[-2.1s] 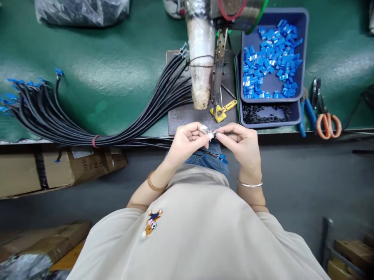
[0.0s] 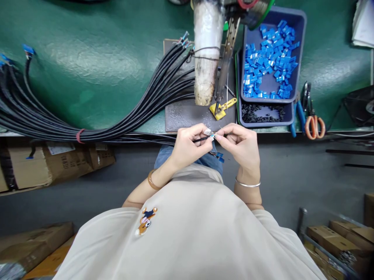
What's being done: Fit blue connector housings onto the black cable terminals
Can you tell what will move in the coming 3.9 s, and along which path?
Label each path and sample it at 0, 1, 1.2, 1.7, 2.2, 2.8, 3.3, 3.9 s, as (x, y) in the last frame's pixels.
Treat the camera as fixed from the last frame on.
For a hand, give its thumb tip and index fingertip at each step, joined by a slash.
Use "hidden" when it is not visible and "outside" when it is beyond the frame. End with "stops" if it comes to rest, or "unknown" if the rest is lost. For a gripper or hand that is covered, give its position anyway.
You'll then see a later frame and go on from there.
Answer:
small black plastic insert: (214, 136) (213, 138) (214, 139) (222, 133) (218, 134) (217, 133) (216, 132) (216, 137)
right hand: (216, 136)/(218, 137) (213, 137)/(215, 138) (213, 137)/(215, 138) (224, 134)/(222, 131) (222, 136)/(220, 135) (220, 133)/(219, 133) (219, 131)/(218, 131) (217, 135)/(218, 133)

